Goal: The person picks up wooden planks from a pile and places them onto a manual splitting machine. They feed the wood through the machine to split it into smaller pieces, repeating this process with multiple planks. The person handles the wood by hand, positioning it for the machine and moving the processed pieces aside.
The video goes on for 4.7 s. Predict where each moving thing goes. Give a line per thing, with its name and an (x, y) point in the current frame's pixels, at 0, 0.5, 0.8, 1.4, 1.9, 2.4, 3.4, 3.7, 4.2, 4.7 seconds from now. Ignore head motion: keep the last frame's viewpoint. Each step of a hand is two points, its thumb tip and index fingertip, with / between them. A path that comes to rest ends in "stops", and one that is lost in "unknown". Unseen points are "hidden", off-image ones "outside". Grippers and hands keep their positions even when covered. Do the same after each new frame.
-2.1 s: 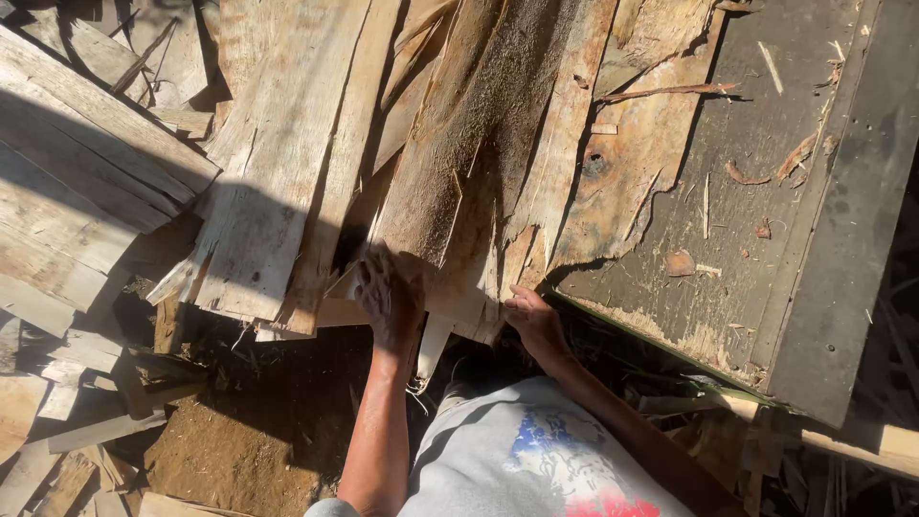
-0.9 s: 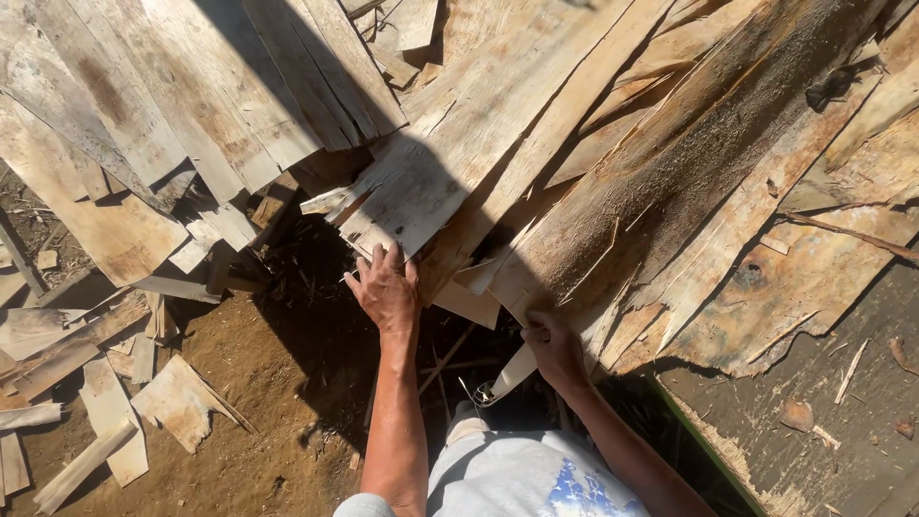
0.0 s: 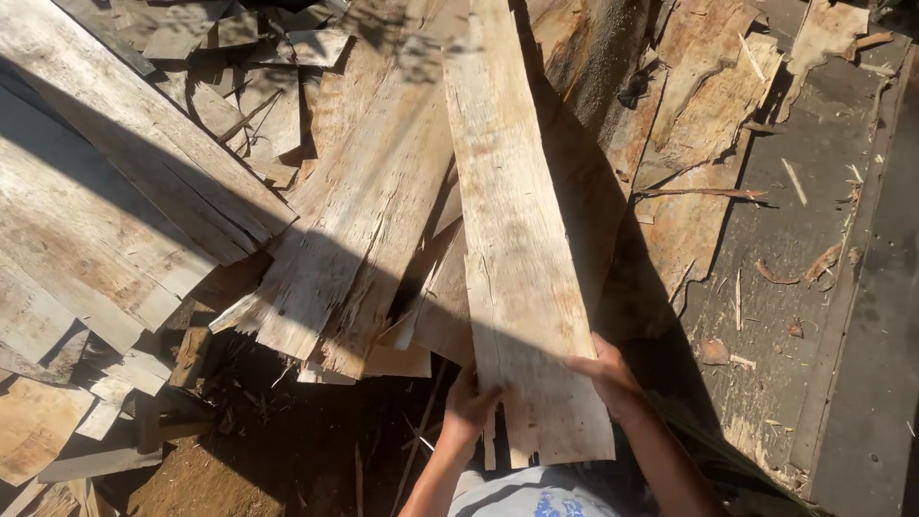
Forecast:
long pale veneer sheet: (517, 230) (721, 279) (829, 357) (825, 366) (846, 362) outside (903, 347) (897, 340) (857, 312) (843, 310)
left hand: (500, 382)/(480, 356) (663, 414)/(667, 405) (716, 485)/(716, 485) (710, 481)/(705, 474) (739, 499)/(734, 485) (813, 511)/(806, 509) (809, 484)/(797, 476) (795, 467)/(791, 459) (778, 405)/(766, 402) (764, 398)/(764, 385)
right hand: (569, 358)/(563, 335) (723, 426)/(719, 400) (774, 473)/(776, 455) outside outside outside outside outside outside outside

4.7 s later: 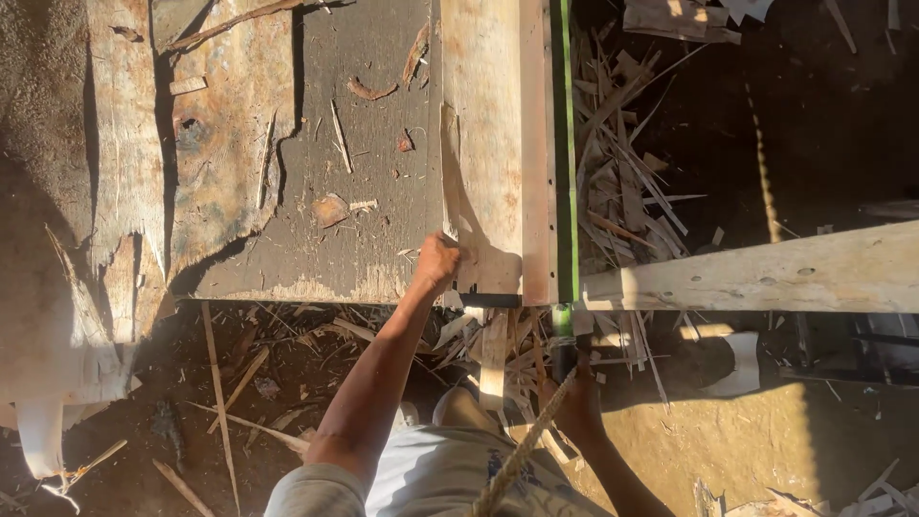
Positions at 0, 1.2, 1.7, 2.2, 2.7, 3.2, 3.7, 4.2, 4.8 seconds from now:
long pale veneer sheet: (481, 122) (428, 153) (448, 124) (456, 162) (471, 156) (480, 142) (473, 153) (480, 156) (470, 158)
green cutter blade lever with black handle: (554, 172) (563, 201) (589, 209) (606, 231) (593, 223) (587, 207) (565, 213) stops
left hand: (458, 246)/(456, 232) (459, 320)/(435, 276) (397, 299)/(393, 284) (412, 289)/(401, 268) (427, 309)/(424, 246) (443, 268)/(432, 218) (441, 264)/(426, 216) (441, 262)/(427, 211) (430, 261)/(421, 209)
right hand: (542, 361)/(563, 335) (545, 391)/(564, 373) (557, 412)/(574, 391) (561, 410)/(577, 385) (566, 410)/(577, 379) (559, 400)/(577, 372) (563, 404)/(583, 373) (565, 409)/(582, 383) (565, 402)/(581, 378)

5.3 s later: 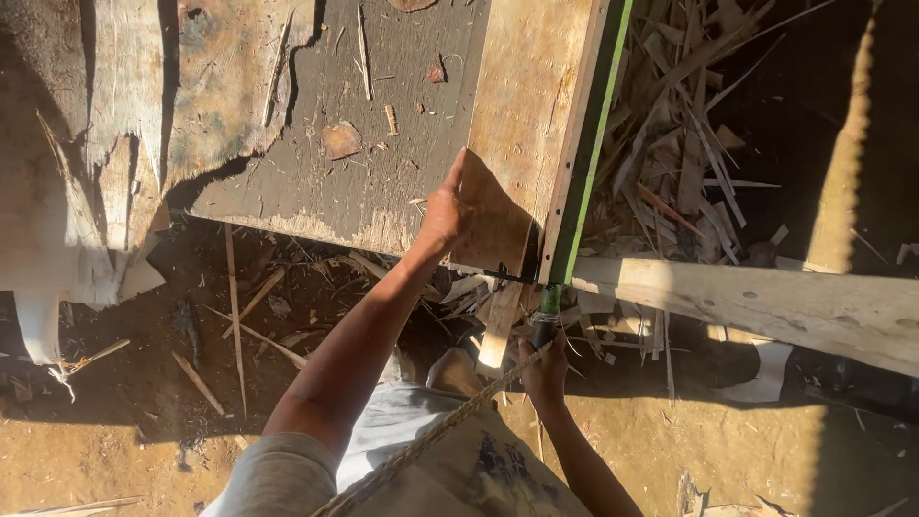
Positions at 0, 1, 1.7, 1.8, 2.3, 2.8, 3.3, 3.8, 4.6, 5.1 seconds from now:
long pale veneer sheet: (528, 101) (508, 108) (503, 132) (498, 134) (502, 109) (530, 66) (445, 62) (407, 109) (447, 166) (446, 149)
green cutter blade lever with black handle: (586, 158) (646, 200) (678, 192) stops
thin wood offcut strip: hidden (550, 199) (550, 222) (547, 215) (570, 321) hidden hidden hidden hidden hidden
left hand: (469, 207)/(458, 148) (458, 204)/(445, 163) (509, 216)/(494, 169) (525, 206)/(514, 161) (527, 214)/(503, 161) (457, 180)/(435, 141) (368, 187)/(382, 173) (451, 237)/(410, 195) (419, 164)/(412, 163) (421, 163)/(416, 162)
right hand: (524, 339)/(547, 326) (581, 388)/(600, 371) (527, 267)/(512, 273) (519, 257)/(511, 261) (555, 341)/(552, 341) (532, 378)/(533, 366) (499, 376)/(505, 356) (474, 352)/(465, 322) (499, 357)/(505, 314) (503, 368)/(511, 321)

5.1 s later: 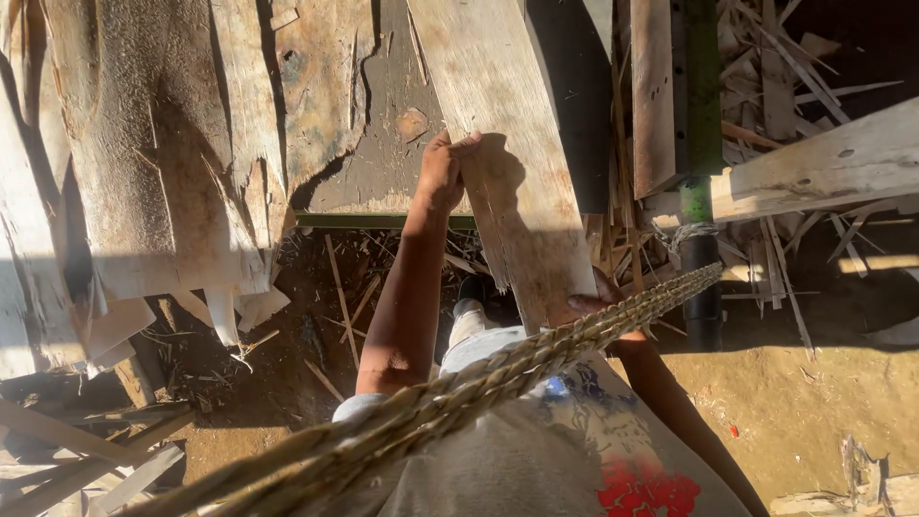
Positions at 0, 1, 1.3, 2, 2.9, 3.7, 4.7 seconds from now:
long pale veneer sheet: (491, 115) (566, 101) (579, 83) (579, 39) (544, 63) (533, 58) (136, 256)
green cutter blade lever with black handle: (681, 93) (681, 93) (705, 89) (671, 67) (643, 75) (732, 62) hidden
left hand: (472, 131)/(468, 132) (534, 229)/(504, 198) (531, 243)/(524, 189) (543, 166)/(531, 120) (511, 178)/(501, 133) (496, 184)/(503, 165) (193, 376)/(173, 357)
right hand: (576, 301)/(577, 261) (577, 281)/(571, 244) (675, 291)/(656, 275) (650, 291)/(676, 243) (637, 284)/(650, 254) (761, 337)/(730, 312) (357, 339)/(357, 324)

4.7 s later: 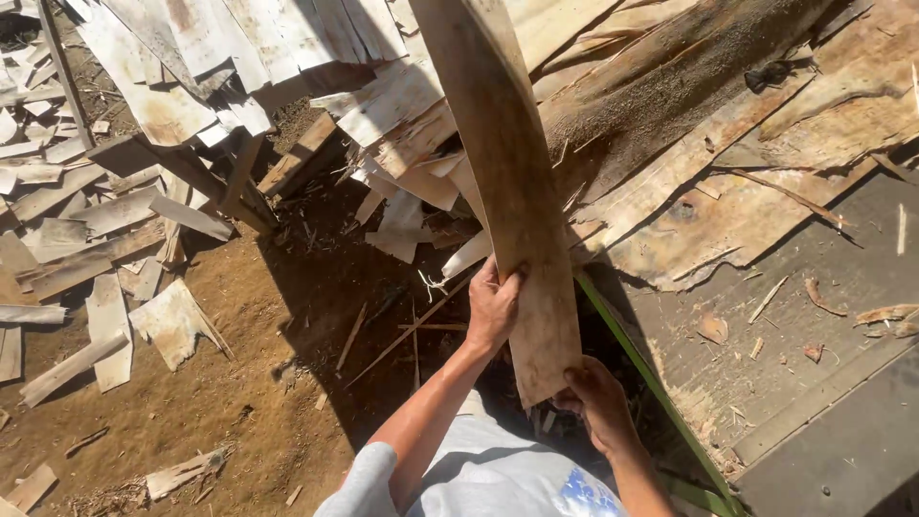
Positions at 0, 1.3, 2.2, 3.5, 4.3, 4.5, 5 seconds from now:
long pale veneer sheet: (505, 158) outside stops
ragged narrow veneer sheet: (416, 79) (416, 79) (416, 79) outside outside (505, 11) (564, 106)
left hand: (523, 269)/(525, 246) (441, 197)/(439, 193) (333, 136)/(338, 142) (320, 60)/(321, 71) (394, 149)/(393, 144) (390, 148)/(384, 132) (373, 105)/(358, 73)
right hand: (570, 371)/(567, 360) (480, 291)/(483, 285) (410, 153)/(430, 146) (440, 89)/(470, 92) (424, 28)/(437, 53) (461, 42)/(468, 62) (531, 182)/(530, 181)

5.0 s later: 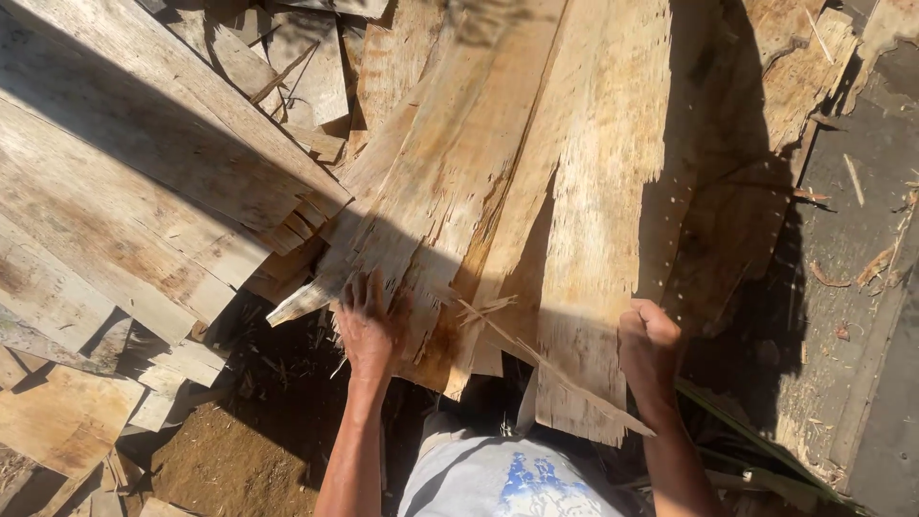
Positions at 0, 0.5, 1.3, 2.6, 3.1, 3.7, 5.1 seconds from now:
ragged narrow veneer sheet: (606, 201) (594, 213) (598, 180) stops
wide split veneer sheet: (438, 180) (485, 184) (506, 185) (408, 164) (419, 184) (660, 314) outside
left hand: (405, 294)/(372, 268) (415, 300)/(385, 272) (444, 334)/(427, 304) (365, 286)/(397, 277) (420, 308)/(421, 293) (531, 357)/(528, 339) (708, 429)/(706, 426)
right hand: (631, 316)/(621, 307) (596, 325)/(596, 328) (512, 273)/(541, 256) (486, 272)/(520, 236) (506, 309)/(533, 284) (694, 440)/(687, 407) outside

